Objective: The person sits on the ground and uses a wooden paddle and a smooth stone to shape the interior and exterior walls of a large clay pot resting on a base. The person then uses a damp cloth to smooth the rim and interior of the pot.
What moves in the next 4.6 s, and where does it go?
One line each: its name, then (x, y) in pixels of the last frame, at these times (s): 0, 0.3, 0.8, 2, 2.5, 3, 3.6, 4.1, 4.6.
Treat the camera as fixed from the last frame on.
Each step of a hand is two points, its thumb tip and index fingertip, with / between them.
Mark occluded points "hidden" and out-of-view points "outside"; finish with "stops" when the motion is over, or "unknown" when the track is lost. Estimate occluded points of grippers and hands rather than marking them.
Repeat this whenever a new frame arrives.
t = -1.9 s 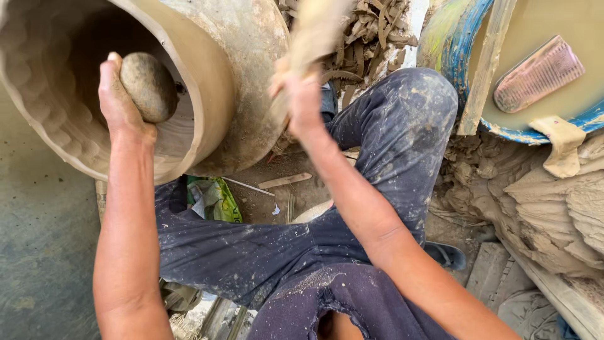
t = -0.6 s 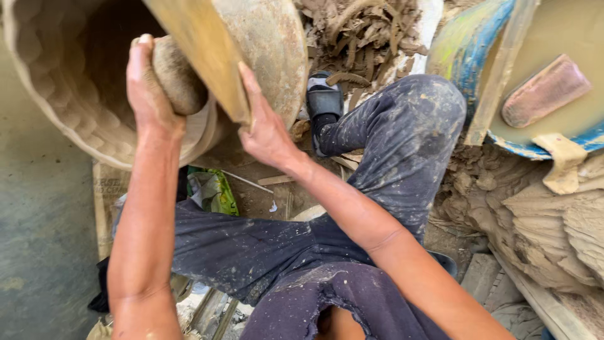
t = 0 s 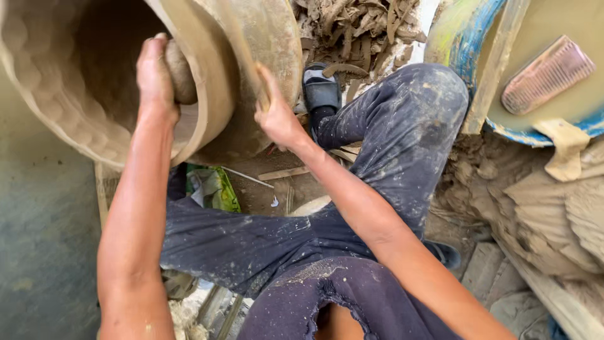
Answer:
smooth round stone: (180, 72) (162, 87) (141, 78) (139, 64) (157, 83) (169, 86) (141, 80) (166, 80) (144, 75)
wooden paddle: (242, 47) (203, 54) (292, 46) (257, 43) (189, 59) (213, 60) (257, 57) (208, 67) (249, 64)
left hand: (145, 45)/(162, 50) (109, 40)/(129, 48) (106, 51)/(134, 49) (111, 44)/(139, 43) (108, 51)/(140, 48) (141, 48)/(159, 50) (96, 50)/(129, 46) (124, 41)/(141, 56) (108, 46)/(136, 44)
right hand: (251, 111)/(257, 84) (243, 120)/(238, 70) (244, 122)/(255, 63) (243, 90)/(252, 57) (239, 137)/(230, 75) (262, 122)/(242, 73) (244, 119)/(246, 78) (241, 135)/(238, 75) (245, 122)/(252, 74)

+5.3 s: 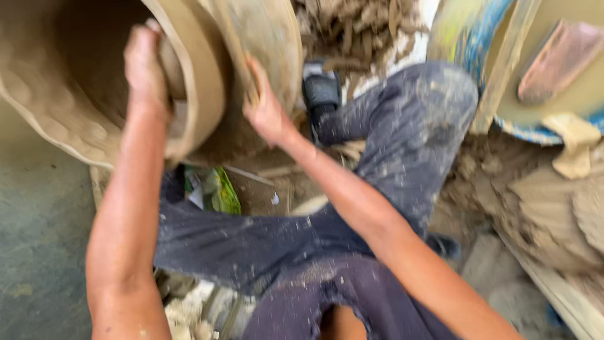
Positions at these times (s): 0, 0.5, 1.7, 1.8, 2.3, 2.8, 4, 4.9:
smooth round stone: (171, 66) (161, 65) (152, 55) (173, 79) (130, 75) (135, 70) hidden hidden
wooden paddle: (236, 47) (287, 31) (294, 26) (216, 40) (313, 63) hidden (219, 56) (230, 31)
left hand: (147, 26)/(161, 35) (139, 29)/(157, 35) (125, 19)/(142, 29) (148, 29)/(155, 31) (93, 43)/(117, 43) (100, 39)/(123, 40) (152, 32)/(173, 27) (156, 17)/(173, 12)
right hand: (252, 102)/(255, 52) (257, 88)/(265, 62) (261, 81)/(269, 61) (249, 103)/(258, 64) (319, 42)/(345, 7) unknown

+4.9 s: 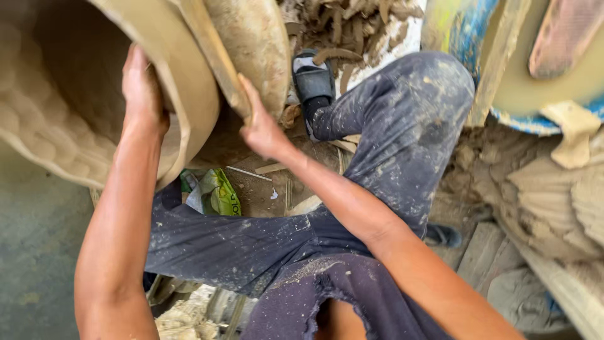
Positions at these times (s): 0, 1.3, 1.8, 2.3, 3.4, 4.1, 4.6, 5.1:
smooth round stone: hidden (132, 75) (129, 92) (141, 92) (121, 81) (140, 94) (133, 111) (142, 105)
wooden paddle: (214, 52) (224, 43) (157, 53) (196, 62) (192, 55) (181, 64) (265, 50) (175, 73)
left hand: (139, 44)/(156, 37) (98, 42)/(112, 60) (67, 48)/(97, 54) (81, 63)/(109, 60) (61, 51)/(85, 62) (87, 65)/(106, 78) (91, 84)/(108, 93) (91, 74)/(107, 83)
right hand: (244, 131)/(241, 72) (240, 118)/(240, 61) (233, 114)/(248, 60) (231, 134)/(220, 70) (226, 128)/(212, 63) (227, 132)/(216, 71) (230, 126)/(227, 60) (231, 136)/(209, 85)

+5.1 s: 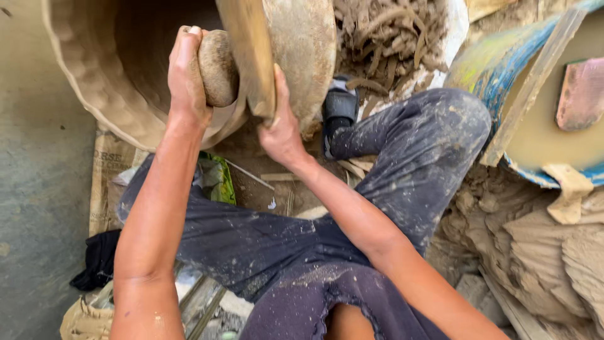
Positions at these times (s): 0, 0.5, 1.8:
smooth round stone: (218, 68) (206, 50) (217, 228)
wooden paddle: (250, 52) (308, 46) (294, 81)
left hand: (189, 28)/(197, 41) (185, 24)/(193, 38) (199, 217)/(210, 207)
right hand: (273, 123)/(279, 68) (285, 109)/(300, 66) (286, 143)/(292, 117)

